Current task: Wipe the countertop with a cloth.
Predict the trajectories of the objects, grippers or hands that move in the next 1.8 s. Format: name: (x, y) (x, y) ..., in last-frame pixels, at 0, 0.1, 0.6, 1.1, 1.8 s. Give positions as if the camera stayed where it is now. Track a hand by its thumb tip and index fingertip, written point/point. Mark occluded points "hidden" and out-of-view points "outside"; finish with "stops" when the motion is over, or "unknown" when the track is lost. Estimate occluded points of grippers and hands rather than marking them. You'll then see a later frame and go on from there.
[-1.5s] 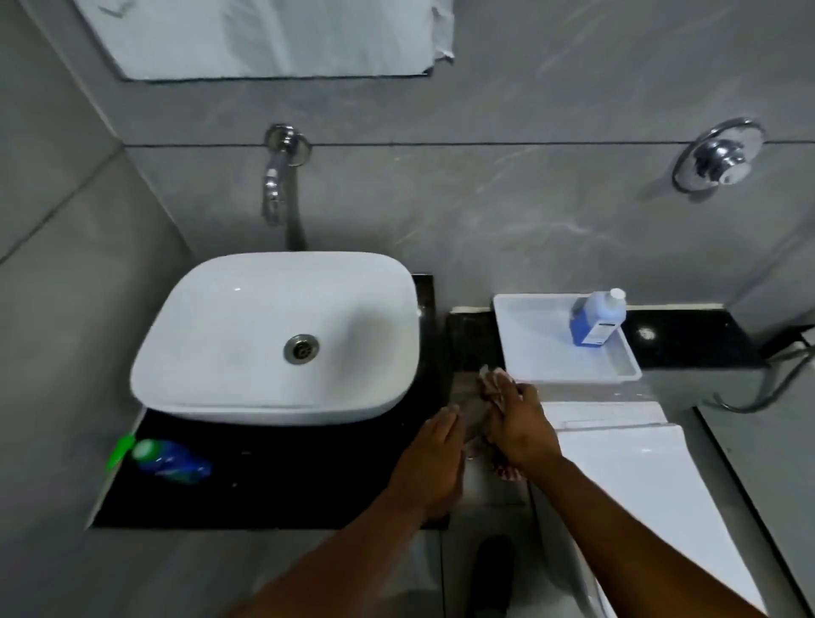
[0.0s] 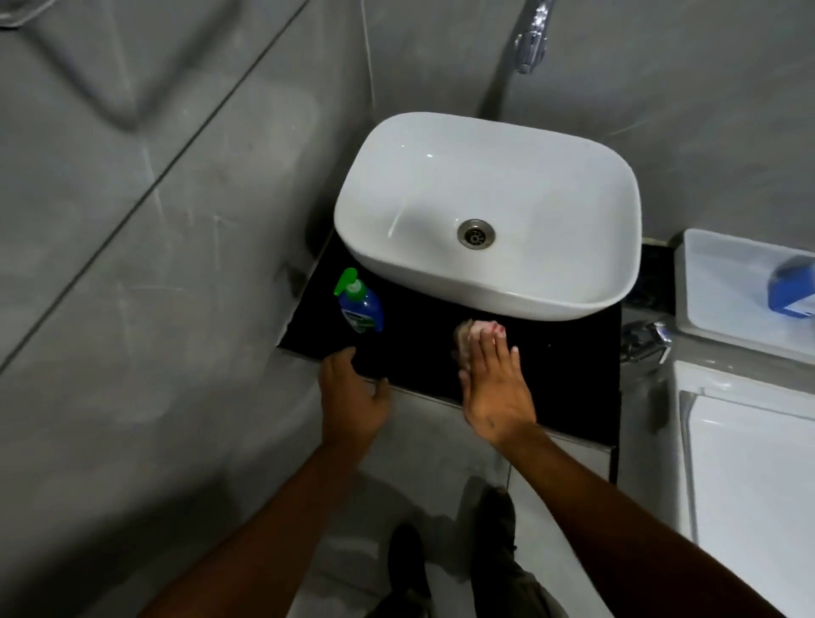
pink and white cloth: (474, 336) (486, 357) (430, 333) (356, 308) (374, 356)
blue soap bottle with green pump: (360, 307) (360, 307) (321, 323) (266, 409) (286, 340)
left hand: (383, 384)/(352, 353) (381, 362)/(333, 317) (341, 349)/(323, 319) (291, 430)/(270, 406) (313, 362)/(284, 326)
right hand: (469, 372)/(483, 336) (485, 393)/(496, 357) (436, 365)/(438, 326) (366, 335)/(354, 298) (400, 386)/(379, 353)

